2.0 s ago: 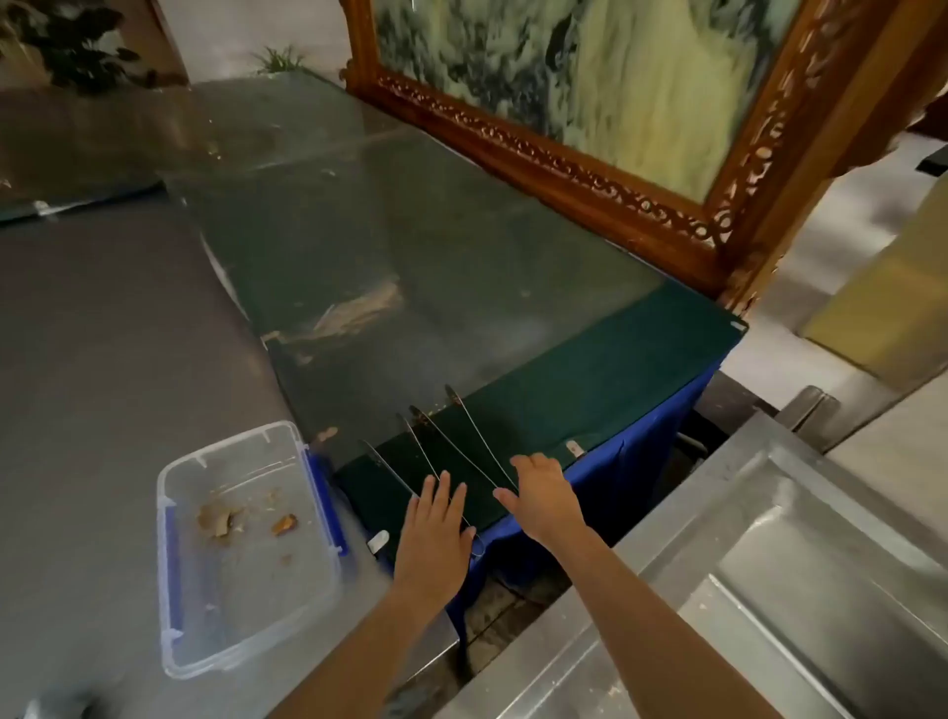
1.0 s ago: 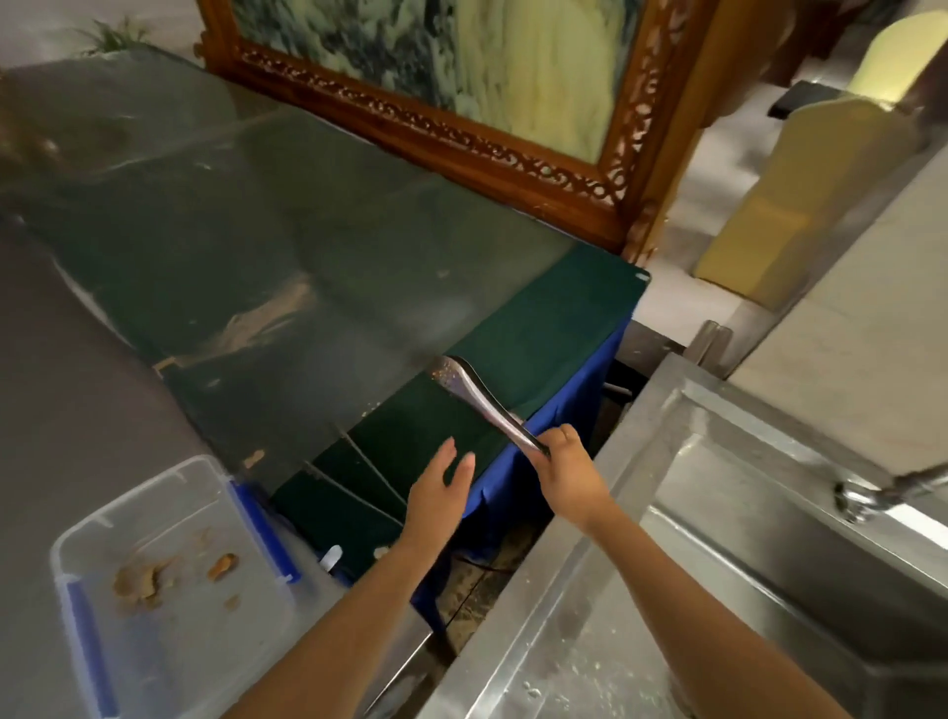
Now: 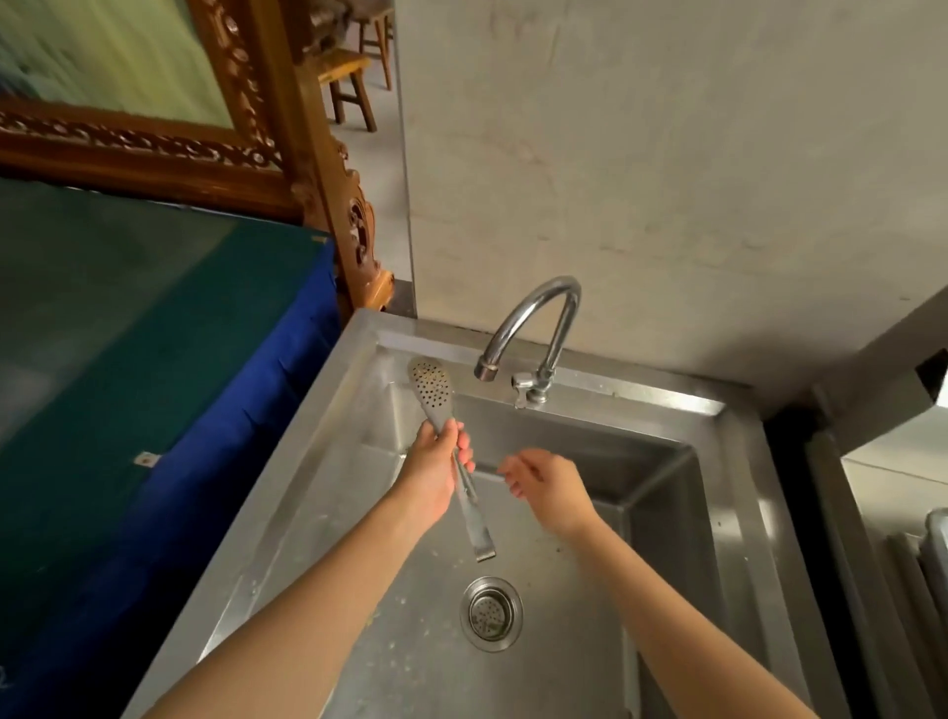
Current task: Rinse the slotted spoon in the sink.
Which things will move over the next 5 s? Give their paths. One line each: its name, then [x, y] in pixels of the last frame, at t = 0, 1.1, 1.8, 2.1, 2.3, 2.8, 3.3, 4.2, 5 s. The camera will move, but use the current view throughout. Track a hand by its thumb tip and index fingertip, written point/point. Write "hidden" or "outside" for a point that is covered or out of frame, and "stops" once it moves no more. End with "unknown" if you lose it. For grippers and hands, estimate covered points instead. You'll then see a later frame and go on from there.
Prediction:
perforated metal tongs: [455, 460] [460, 499] [457, 501] [459, 499] [462, 500] [469, 504] [455, 491] [453, 474] [462, 491]
left hand: [450, 422]/[459, 431] [473, 466]/[476, 481] [472, 466]/[473, 481] [475, 466]/[474, 482] [478, 467]/[478, 482] [491, 473]/[494, 489] [480, 464]/[480, 482] [466, 470]/[460, 472] [467, 494]/[474, 504]
right hand: [517, 467]/[505, 484] [520, 399]/[521, 374] [515, 393]/[520, 387] [513, 391]/[522, 393] [514, 392]/[520, 390] [529, 419]/[529, 431] [477, 409]/[492, 434] [492, 382]/[500, 427] [486, 386]/[478, 411]

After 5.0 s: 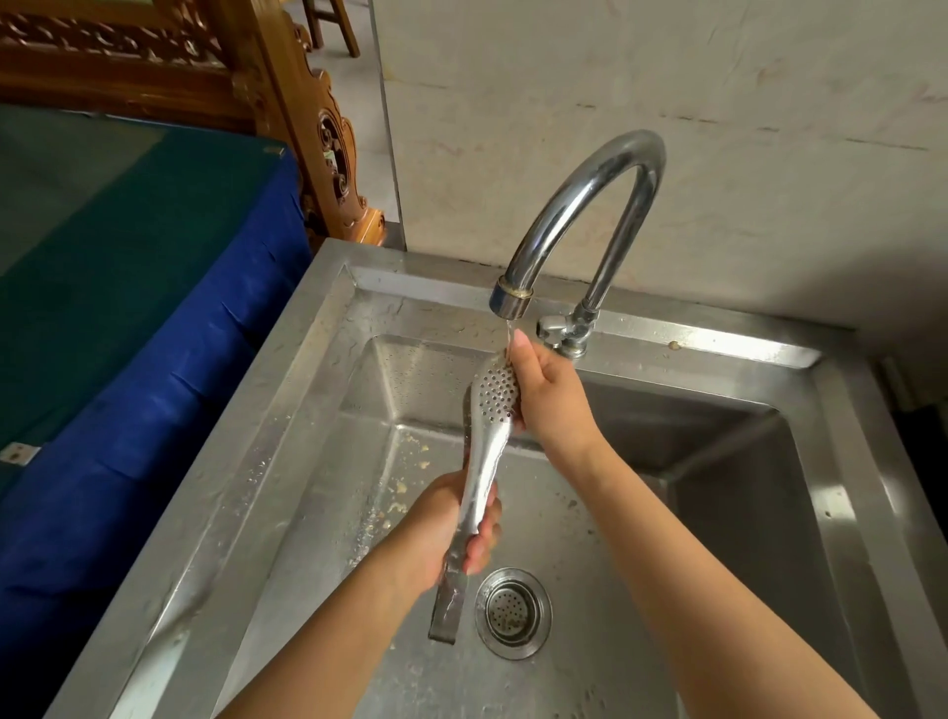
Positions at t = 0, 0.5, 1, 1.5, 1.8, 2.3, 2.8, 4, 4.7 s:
perforated metal tongs: [476, 492] [471, 490] [441, 459] [427, 450] [422, 444] [430, 429] [453, 434] [453, 434] [426, 438]
left hand: [482, 486]/[492, 505] [475, 483]/[480, 510] [423, 421]/[430, 460] [405, 432]/[411, 440] [397, 434]/[403, 445] [462, 425]/[431, 438] [485, 435]/[449, 453] [451, 427]/[444, 490] [445, 447]/[411, 475]
right hand: [506, 333]/[495, 371] [509, 321]/[506, 366] [496, 352]/[492, 372] [503, 333]/[497, 366] [461, 367]/[462, 345] [512, 324]/[477, 336] [503, 308]/[478, 318] [513, 307]/[479, 319] [474, 324]/[460, 314]

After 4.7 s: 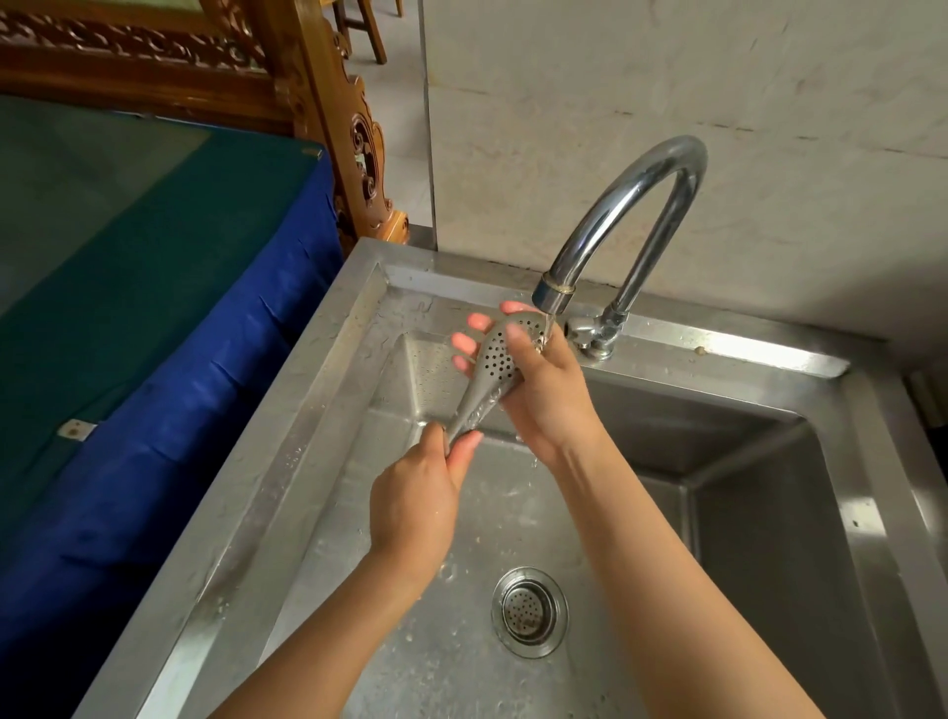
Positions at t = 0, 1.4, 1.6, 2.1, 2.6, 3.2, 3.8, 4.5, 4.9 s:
perforated metal tongs: [459, 430] [539, 381] [538, 396] [536, 429] [574, 425] [577, 442] [576, 429] [565, 438] [560, 459]
left hand: [477, 439]/[442, 466] [543, 384]/[557, 392] [541, 341]/[574, 369] [543, 367]/[561, 377] [577, 337]/[579, 317] [564, 326]/[588, 309] [542, 324]/[542, 316] [539, 329]/[558, 335] [528, 351]/[540, 358]
right hand: [510, 321]/[497, 311] [602, 267]/[568, 280] [563, 287]/[547, 291] [578, 325]/[557, 307] [542, 475]/[541, 518] [545, 480]/[549, 534] [550, 470]/[571, 486] [533, 501]/[529, 511] [547, 513]/[541, 530]

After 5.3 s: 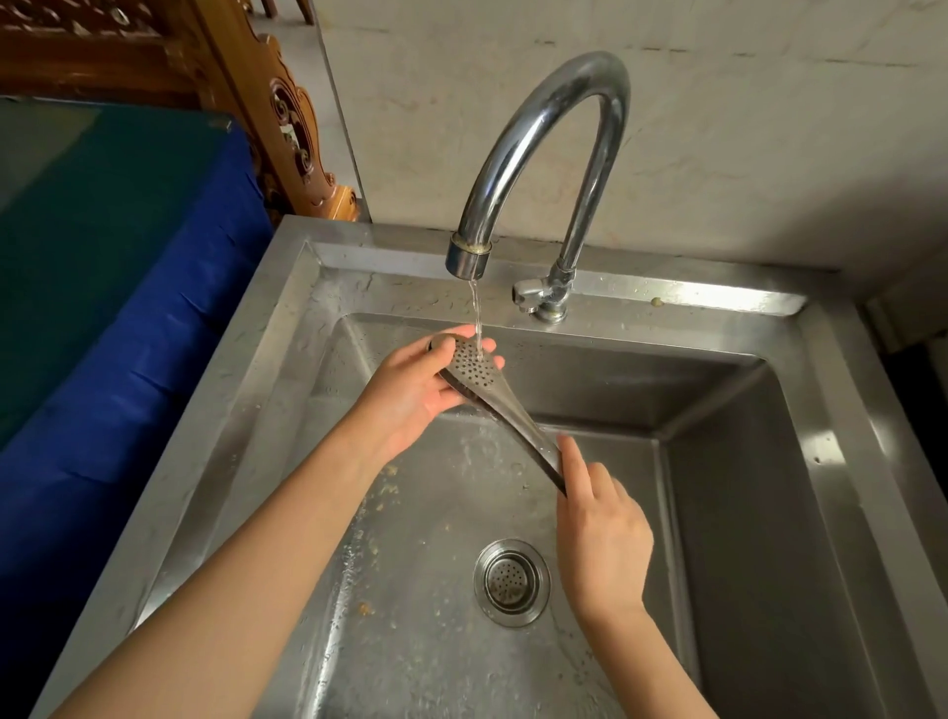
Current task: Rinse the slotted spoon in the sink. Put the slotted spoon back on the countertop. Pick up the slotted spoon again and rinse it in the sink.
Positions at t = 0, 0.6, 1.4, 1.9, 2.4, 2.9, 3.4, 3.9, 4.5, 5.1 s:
perforated metal tongs: [529, 434] [549, 427] [451, 442] [413, 598] [428, 643] stops
perforated metal tongs: hidden hidden hidden outside outside outside outside outside outside [438, 420]
left hand: [454, 342]/[480, 329] [476, 323]/[511, 308] [351, 356]/[346, 326] [252, 551]/[206, 480] [255, 558]/[225, 490] [232, 553]/[220, 495] outside outside outside [421, 383]/[439, 377]
right hand: [578, 519]/[571, 449] [554, 486]/[591, 495] [464, 488]/[475, 430] [418, 632]/[434, 594] [425, 675]/[453, 652] [392, 602]/[423, 573] outside outside outside [443, 487]/[459, 523]

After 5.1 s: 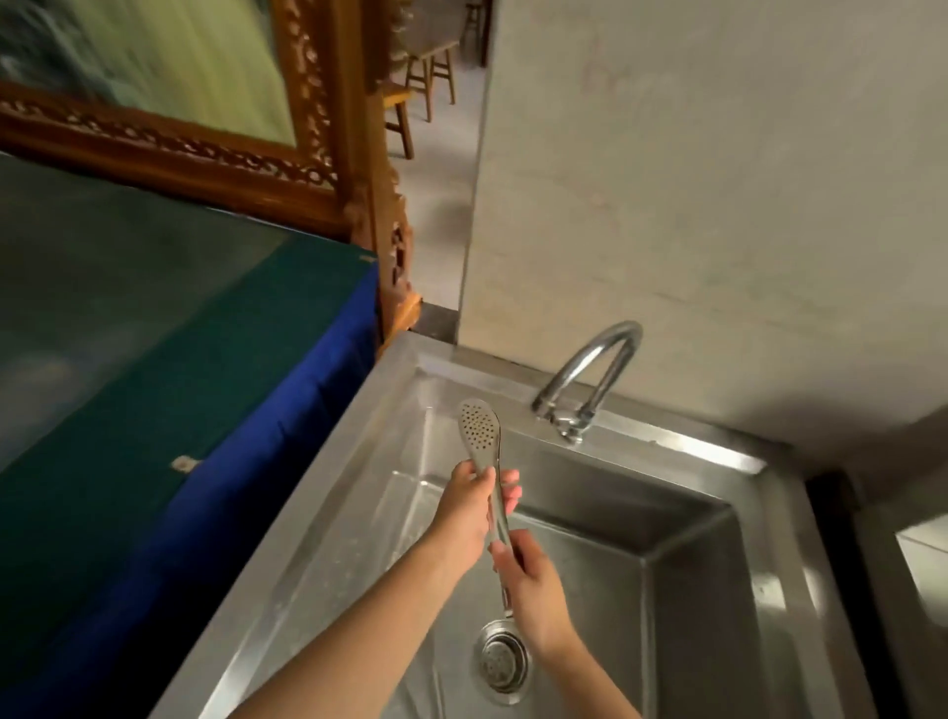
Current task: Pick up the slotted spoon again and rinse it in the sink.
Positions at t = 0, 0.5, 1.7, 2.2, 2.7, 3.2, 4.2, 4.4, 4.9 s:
perforated metal tongs: [492, 497] [523, 524] [485, 514] [485, 504] [488, 501] [490, 492] [469, 506] [468, 509] [480, 508]
left hand: [488, 469]/[499, 467] [527, 489]/[533, 500] [497, 488]/[494, 513] [492, 474]/[495, 497] [500, 453]/[502, 500] [518, 479]/[508, 475] [466, 492]/[471, 481] [460, 506]/[469, 485] [486, 472]/[493, 495]
right hand: [494, 541]/[503, 566] [514, 565]/[530, 590] [522, 430]/[520, 455] [506, 438]/[512, 452] [513, 431]/[515, 432] [544, 414]/[531, 450] [524, 436]/[516, 467] [503, 461]/[497, 434] [539, 414]/[539, 453]

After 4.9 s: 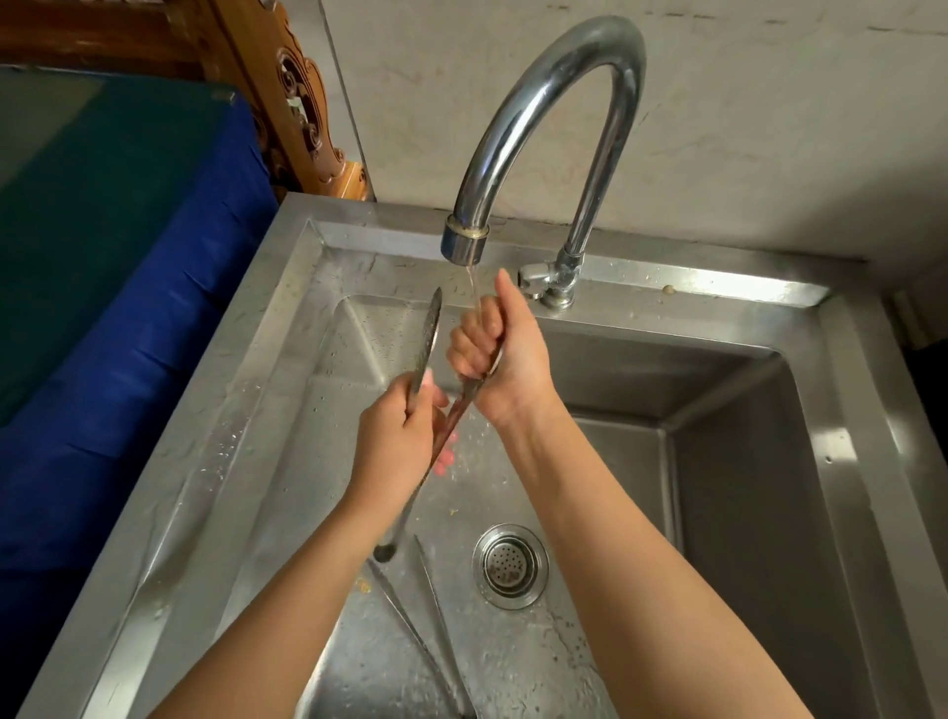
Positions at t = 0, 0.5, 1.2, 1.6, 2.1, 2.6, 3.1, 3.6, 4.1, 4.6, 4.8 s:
perforated metal tongs: [431, 422] [444, 432] [456, 441] [461, 358] [461, 304] [422, 241] [398, 249] [470, 312] [481, 324] [484, 326] [472, 365]
left hand: [427, 374]/[442, 404] [440, 347]/[486, 391] [469, 384]/[499, 400] [407, 258]/[457, 321] [426, 205]/[470, 219] [409, 198]/[395, 155] [395, 198]/[366, 180] [490, 256]/[478, 256] [497, 268]/[507, 262] [513, 236]/[536, 268] [495, 263]/[500, 333]
right hand: [492, 273]/[496, 332] [473, 265]/[479, 322] [466, 287]/[479, 329] [502, 389]/[481, 394] [515, 343]/[476, 371] [466, 301]/[435, 326] [487, 296]/[430, 297] [493, 338]/[474, 403] [510, 357]/[483, 407] [498, 406]/[471, 434] [467, 512]/[465, 484]

